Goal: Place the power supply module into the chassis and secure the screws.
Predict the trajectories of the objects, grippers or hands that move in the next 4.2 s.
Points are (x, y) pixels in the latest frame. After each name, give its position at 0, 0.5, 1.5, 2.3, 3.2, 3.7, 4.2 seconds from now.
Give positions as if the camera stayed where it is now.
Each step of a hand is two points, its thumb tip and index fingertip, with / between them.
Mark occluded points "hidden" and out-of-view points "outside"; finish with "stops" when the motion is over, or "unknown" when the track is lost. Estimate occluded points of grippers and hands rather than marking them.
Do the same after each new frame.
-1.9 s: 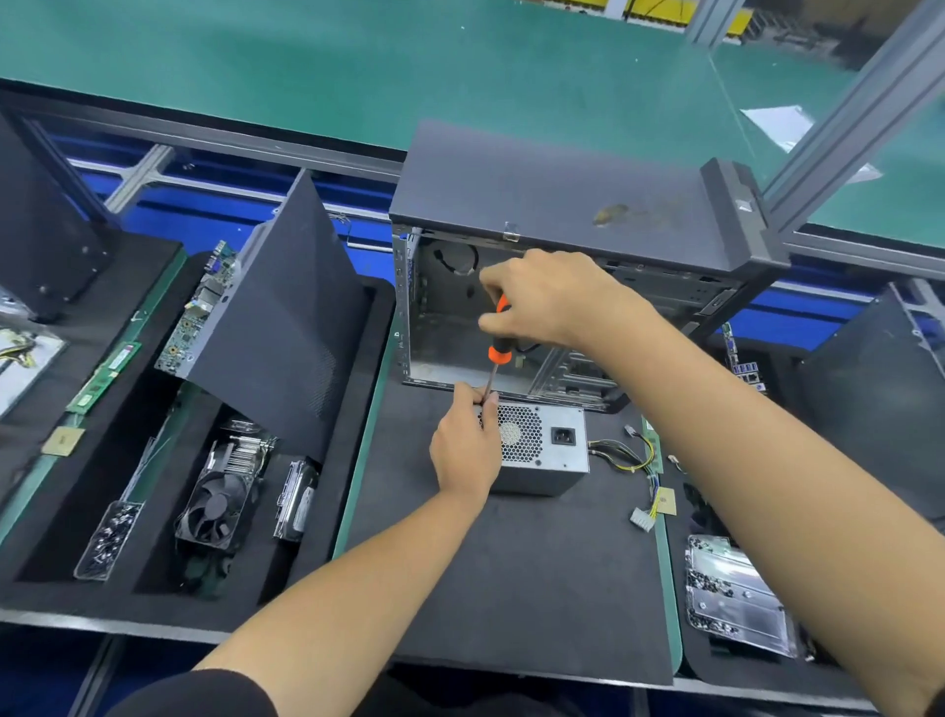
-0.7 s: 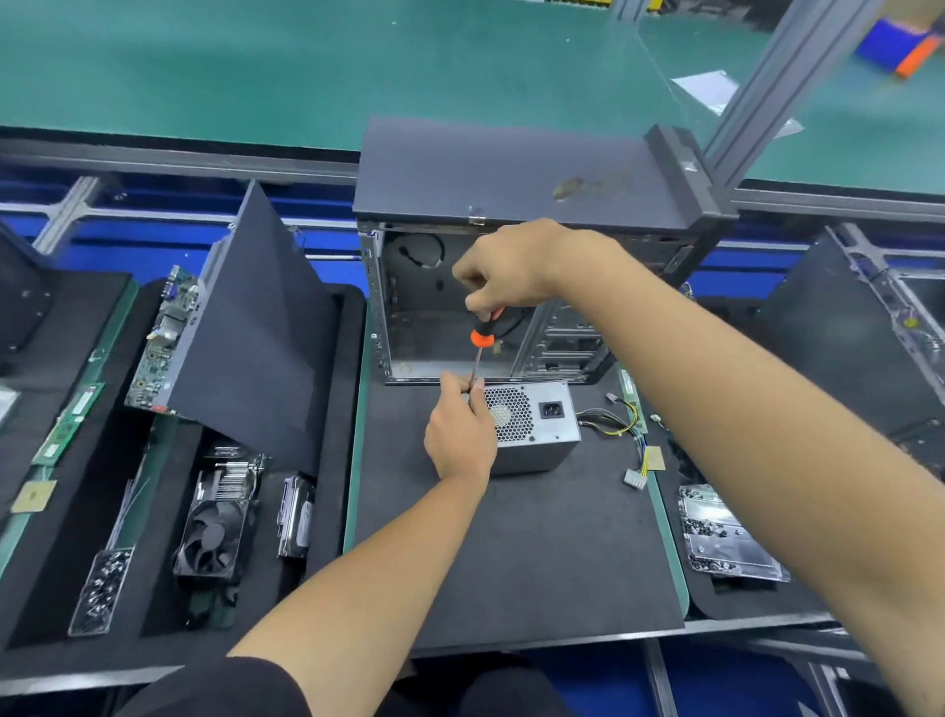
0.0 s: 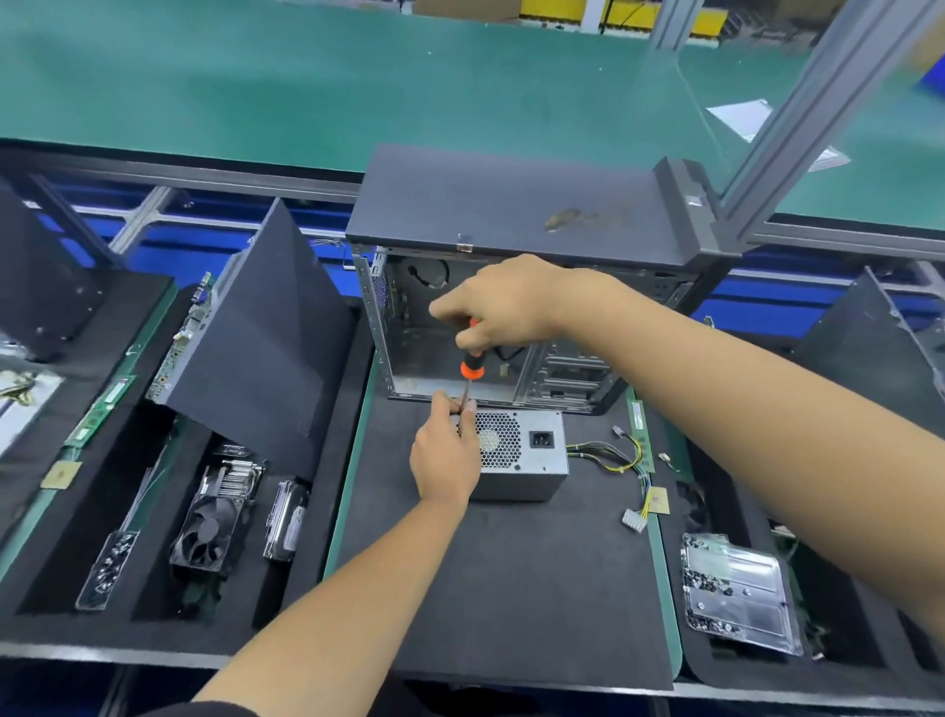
right hand: (473, 340)/(481, 323) (458, 333)/(471, 313) (474, 345)/(467, 335) (469, 343)/(458, 341) (485, 333)/(466, 349) (447, 330)/(437, 318) (432, 341)/(435, 320)

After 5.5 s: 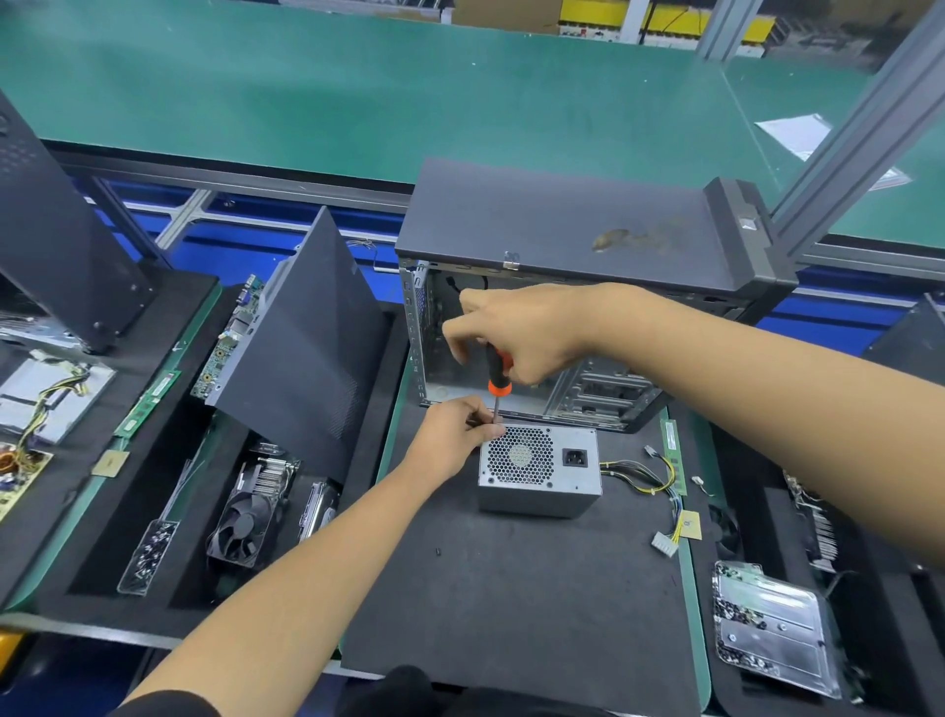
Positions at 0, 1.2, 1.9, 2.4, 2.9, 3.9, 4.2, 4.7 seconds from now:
orange and black screwdriver: (499, 383) (500, 385) (500, 387) (496, 389) (497, 395) (541, 400) (536, 404) (532, 410)
left hand: (501, 430)/(491, 430) (500, 430)/(490, 433) (500, 431)/(490, 431) (500, 430)/(489, 431) (498, 430)/(487, 432) (498, 428)/(488, 430) (493, 429)/(487, 430) (459, 481)/(445, 483)
right hand: (508, 374)/(476, 363) (525, 367)/(499, 384) (505, 378)/(482, 369) (511, 372)/(494, 382) (494, 376)/(494, 360) (567, 386)/(547, 391) (563, 388)/(540, 396) (558, 392)/(536, 399)

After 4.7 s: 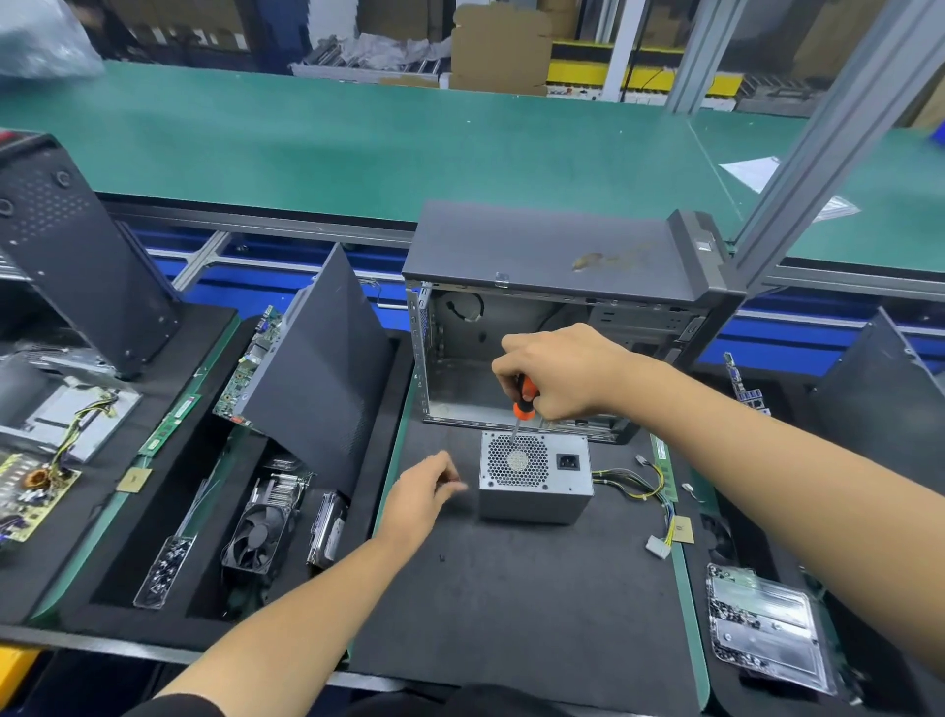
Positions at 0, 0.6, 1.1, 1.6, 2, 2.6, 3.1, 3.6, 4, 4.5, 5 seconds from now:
orange and black screwdriver: (523, 407) (529, 417) (541, 412) (570, 432) (565, 436) (558, 440) (556, 456) (560, 455) (562, 452) (559, 450) (562, 444)
left hand: (461, 486)/(448, 486) (454, 557)/(445, 551) (515, 494)/(488, 456) (536, 473)/(541, 471) (538, 479)/(541, 478) (544, 488)/(543, 479) (550, 500)/(550, 491) (549, 493)/(548, 486) stops
right hand: (545, 390)/(526, 396) (551, 406)/(534, 410) (549, 408)/(537, 390) (568, 407)/(581, 391) (561, 408)/(576, 396) (547, 411)/(563, 397) (550, 432)/(558, 413) (570, 442)/(553, 444) (554, 424)/(562, 413) (551, 437)/(548, 410) (579, 430)/(551, 431)

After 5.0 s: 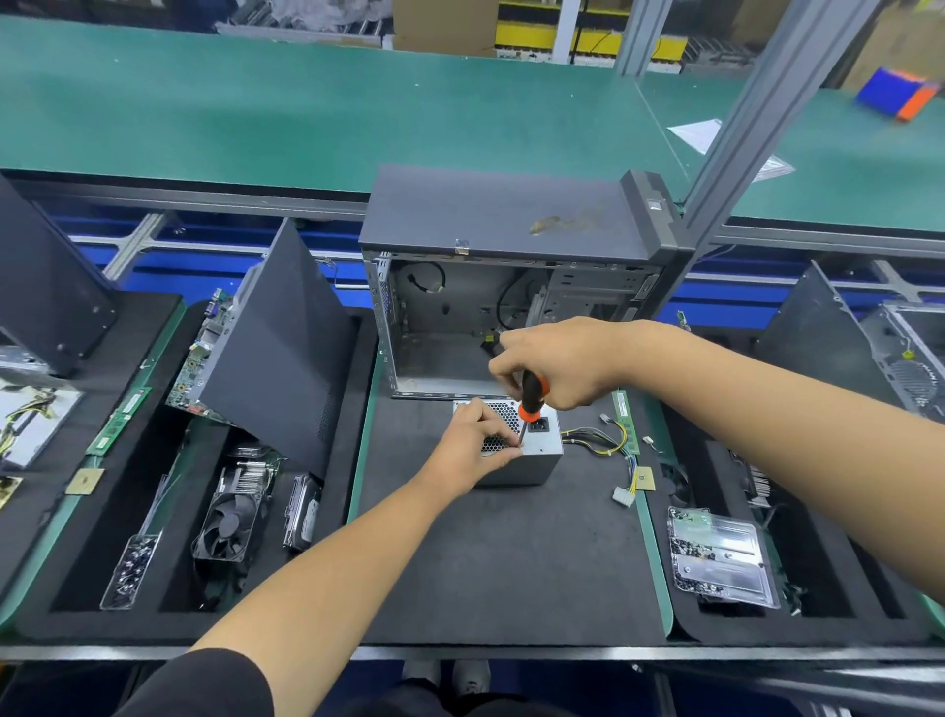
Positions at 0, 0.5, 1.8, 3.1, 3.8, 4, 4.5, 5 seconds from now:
right hand: (545, 390)/(519, 393) (536, 392)/(525, 388) (509, 371)/(511, 350) (503, 382)/(511, 357) (511, 378)/(509, 355) (519, 385)/(519, 374) (513, 380)/(509, 361) (532, 397)/(511, 396)

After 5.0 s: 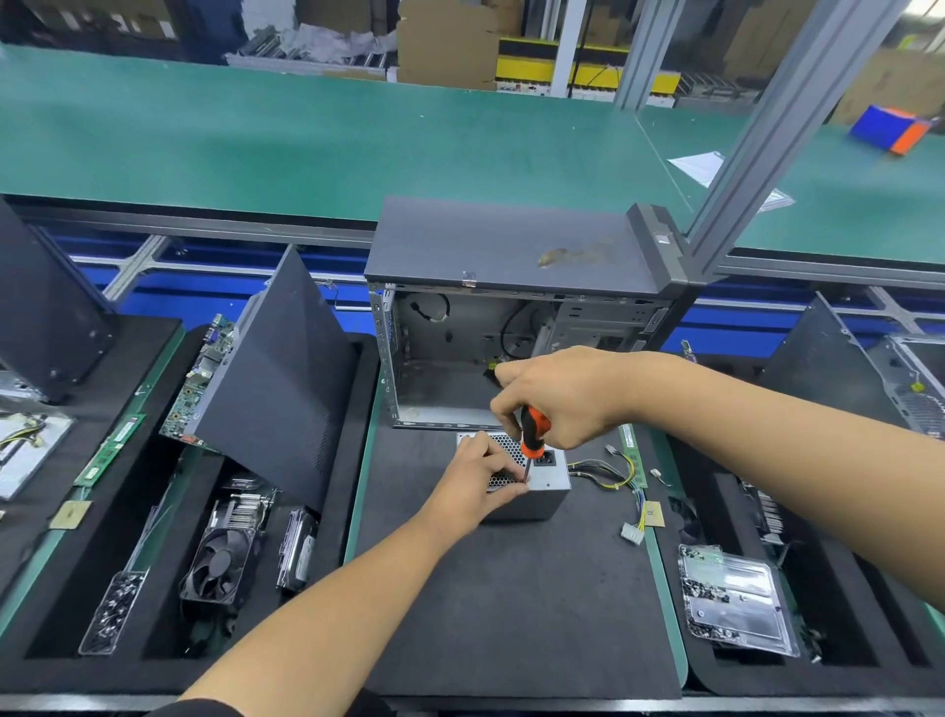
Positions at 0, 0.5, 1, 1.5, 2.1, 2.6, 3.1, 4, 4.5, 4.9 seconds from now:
orange and black screwdriver: (532, 441) (531, 437) (536, 433) (535, 436) (534, 434) (537, 439) (544, 438) (537, 442) (538, 437) (529, 414)
left hand: (525, 487)/(524, 476) (526, 487)/(523, 477) (524, 485)/(522, 475) (524, 485)/(522, 475) (524, 487)/(522, 476) (524, 487)/(523, 476) (524, 485)/(522, 473) (523, 486)/(525, 481) (525, 485)/(522, 480) (507, 467)/(504, 462)
right hand: (542, 435)/(520, 434) (563, 408)/(526, 437) (550, 412)/(531, 417) (539, 424)/(526, 414) (547, 416)/(533, 419) (530, 412)/(535, 399) (537, 426)/(523, 396) (553, 425)/(529, 433) (545, 426)/(529, 417) (539, 403)/(522, 381)

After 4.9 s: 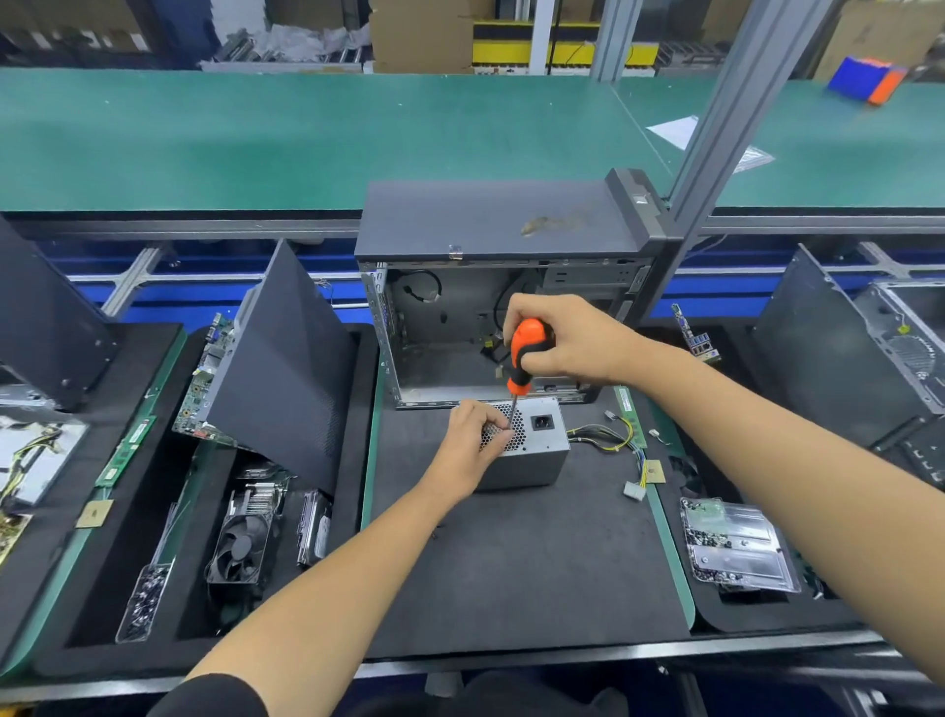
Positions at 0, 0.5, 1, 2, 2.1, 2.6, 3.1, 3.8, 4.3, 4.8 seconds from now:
orange and black screwdriver: (521, 373) (508, 368) (480, 388) (486, 388) (486, 388) (474, 390) (468, 401) (430, 386) (271, 385) (148, 394)
left hand: (507, 433)/(504, 428) (485, 437)/(478, 433) (448, 472)/(444, 470) (480, 457)/(477, 446) (478, 457)/(477, 448) (478, 459)/(475, 450) (480, 443)/(451, 390) (445, 409)/(433, 333) (297, 407)/(248, 342) (170, 409)/(112, 348)
right hand: (530, 362)/(512, 342) (517, 351)/(506, 330) (486, 381)/(473, 356) (487, 377)/(478, 355) (487, 376)/(477, 354) (474, 380)/(461, 360) (470, 396)/(453, 376) (436, 486)/(441, 409) (360, 469)/(324, 433) (265, 471)/(231, 435)

